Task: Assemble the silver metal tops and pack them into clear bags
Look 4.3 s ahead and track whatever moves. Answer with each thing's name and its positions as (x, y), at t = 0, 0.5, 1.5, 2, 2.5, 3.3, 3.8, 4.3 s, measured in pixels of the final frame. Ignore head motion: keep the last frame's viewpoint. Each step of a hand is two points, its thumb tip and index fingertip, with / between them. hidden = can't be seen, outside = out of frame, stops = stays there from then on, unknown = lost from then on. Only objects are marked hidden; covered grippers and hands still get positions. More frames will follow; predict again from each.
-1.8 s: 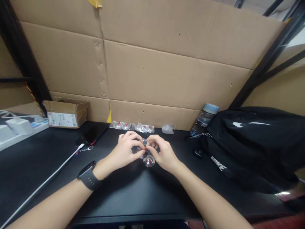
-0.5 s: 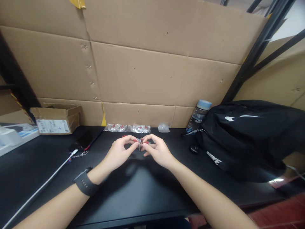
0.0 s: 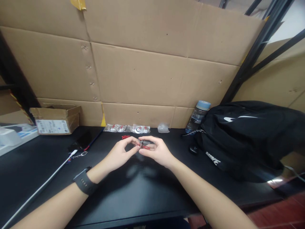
silver top with red stem: (141, 144) (150, 145) (156, 158) (157, 154) (155, 153) (148, 151) (143, 147) (142, 145)
silver top with red stem: (143, 145) (153, 145) (158, 158) (159, 154) (156, 153) (150, 150) (145, 147) (143, 146)
small clear bag: hidden (141, 145) (149, 157) (146, 151) (146, 151) (145, 151) (143, 152) (142, 145)
left hand: (140, 146)/(140, 147) (137, 154)/(139, 145) (142, 179)/(151, 170) (141, 173)/(150, 161) (141, 172)/(150, 161) (141, 174)/(150, 163) (135, 151)/(137, 153) (136, 149)/(135, 151)
right hand: (141, 151)/(139, 139) (152, 153)/(146, 143) (159, 170)/(155, 162) (158, 164)/(157, 157) (154, 163)/(155, 153) (151, 155)/(148, 147) (149, 149)/(147, 145) (150, 149)/(150, 149)

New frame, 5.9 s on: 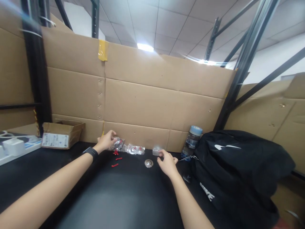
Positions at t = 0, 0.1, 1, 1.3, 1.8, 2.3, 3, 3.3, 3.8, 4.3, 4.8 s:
small clear bag: hidden hidden hidden hidden (156, 146) (125, 164) (125, 168) stops
silver metal top disc: (149, 163) (149, 163) (149, 163) (149, 163) (149, 163) (149, 164) (151, 164) (149, 162) (131, 164) stops
red plastic stem: (114, 165) (114, 165) (114, 165) (114, 165) (114, 165) (114, 165) (117, 160) (124, 160) (127, 164) stops
right hand: (159, 158)/(157, 153) (161, 159)/(160, 155) (157, 163)/(155, 160) (157, 162)/(155, 159) (156, 159)/(155, 153) (136, 173)/(131, 171) (148, 169)/(147, 161) (147, 166)/(148, 158) (128, 173)/(134, 161) (128, 171)/(134, 162) (131, 166)/(136, 160)

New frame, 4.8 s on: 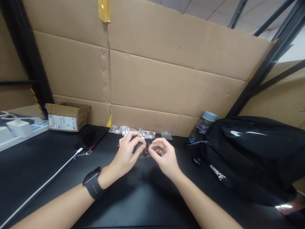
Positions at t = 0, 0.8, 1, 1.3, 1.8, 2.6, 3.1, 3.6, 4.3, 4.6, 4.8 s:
silver metal top disc: (146, 149) (152, 170) stops
silver metal top disc: hidden hidden (161, 149) (162, 150) (162, 148) (149, 146) (147, 148) (147, 147) (147, 150) (148, 150) (150, 152)
red plastic stem: (147, 149) (154, 168) (154, 169) stops
red plastic stem: (130, 142) (130, 142) (130, 142) (132, 146) (130, 135) (146, 146) (145, 147) (146, 147) (148, 149) (149, 151) (146, 152)
left hand: (144, 145)/(146, 145) (128, 139)/(131, 131) (128, 143)/(130, 139) (129, 144)/(129, 145) (130, 136)/(131, 136) (144, 145)/(145, 147) (143, 146)/(146, 146) (142, 145)/(145, 147) (145, 147)/(146, 149) (145, 147)/(147, 147) (148, 157)/(152, 144)
right hand: (149, 150)/(153, 144) (158, 165)/(149, 155) (157, 168)/(150, 163) (162, 157)/(159, 151) (160, 153)/(160, 145) (148, 152)/(152, 143) (145, 155)/(151, 146) (149, 150)/(148, 148) (151, 150)/(148, 151) (152, 152)/(151, 153) (152, 154)/(151, 154)

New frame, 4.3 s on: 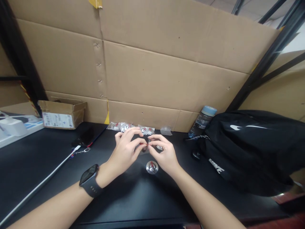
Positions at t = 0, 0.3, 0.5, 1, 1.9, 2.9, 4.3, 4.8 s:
silver metal top disc: (152, 167) (152, 167) (152, 167) (152, 167) (151, 164) (147, 144) (150, 149) (153, 151)
silver metal top disc: (146, 146) (147, 146) (149, 148) (143, 148) (142, 149) (145, 144) (148, 149) (151, 151)
red plastic stem: (152, 166) (152, 166) (152, 166) (152, 166) (151, 160) (149, 145) (154, 148) (154, 150)
red plastic stem: (147, 145) (148, 147) (145, 148) (148, 149) (140, 145) (141, 142) hidden hidden
left hand: (143, 143)/(145, 145) (144, 143)/(146, 143) (147, 153)/(150, 139) (142, 153)/(145, 143) (141, 146)/(140, 147) (143, 143)/(143, 144) (141, 158)/(143, 152) (142, 163)/(146, 158)
right hand: (150, 146)/(147, 147) (151, 148)/(150, 149) (151, 150)/(150, 150) (153, 150)/(152, 150) (152, 163)/(151, 164) (149, 146)/(150, 146) (149, 155)/(145, 145) (151, 161)/(149, 149)

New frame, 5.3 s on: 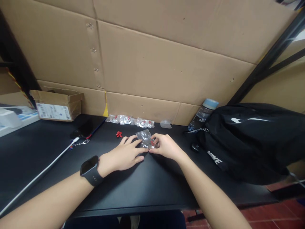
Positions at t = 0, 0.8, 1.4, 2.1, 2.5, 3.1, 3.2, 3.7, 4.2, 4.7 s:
small clear bag: (144, 139) (146, 142) (143, 146) (145, 138) (147, 140) (144, 138) (144, 139) (137, 134) (130, 122) (129, 123)
silver metal top disc: (154, 142) (150, 138) (146, 141) (146, 138) (147, 141) (144, 138) (144, 139) (137, 134) (131, 123) (130, 123)
silver metal top disc: (152, 142) (148, 139) (144, 141) (144, 138) (146, 140) (143, 138) (143, 139) (136, 134) (130, 123) (129, 123)
left hand: (143, 157)/(150, 151) (140, 160)/(148, 154) (133, 141)/(141, 140) (138, 138)/(139, 132) (139, 145)/(148, 140) (140, 137)/(142, 129) (140, 136)/(142, 129) (133, 133)/(135, 123) (128, 123)/(127, 117) (121, 127)/(122, 126)
right hand: (150, 152)/(151, 141) (149, 145)/(150, 134) (153, 142)/(151, 139) (151, 140)/(153, 141) (149, 145)/(146, 139) (148, 141)/(149, 140) (147, 141)/(148, 140) (154, 135)/(154, 136) (165, 133)/(165, 130) (162, 135)/(160, 129)

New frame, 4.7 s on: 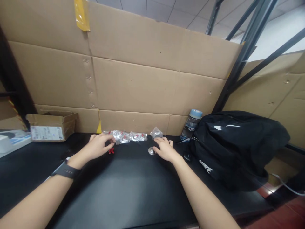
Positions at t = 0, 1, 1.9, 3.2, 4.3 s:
small clear bag: (156, 133) (133, 150) (133, 150) (133, 150) hidden
silver metal top disc: (152, 151) (152, 150) (153, 148) (136, 149) (136, 149)
red plastic stem: hidden (115, 157) (117, 154) (134, 149) (133, 149)
left hand: (113, 142)/(114, 142) (112, 156)/(118, 155) (112, 160)/(111, 162) (133, 147)/(135, 148) (132, 148)/(134, 148)
right hand: (154, 147)/(152, 141) (152, 155)/(150, 147) (151, 153)/(150, 146) (136, 156)/(138, 143) (135, 158)/(137, 147)

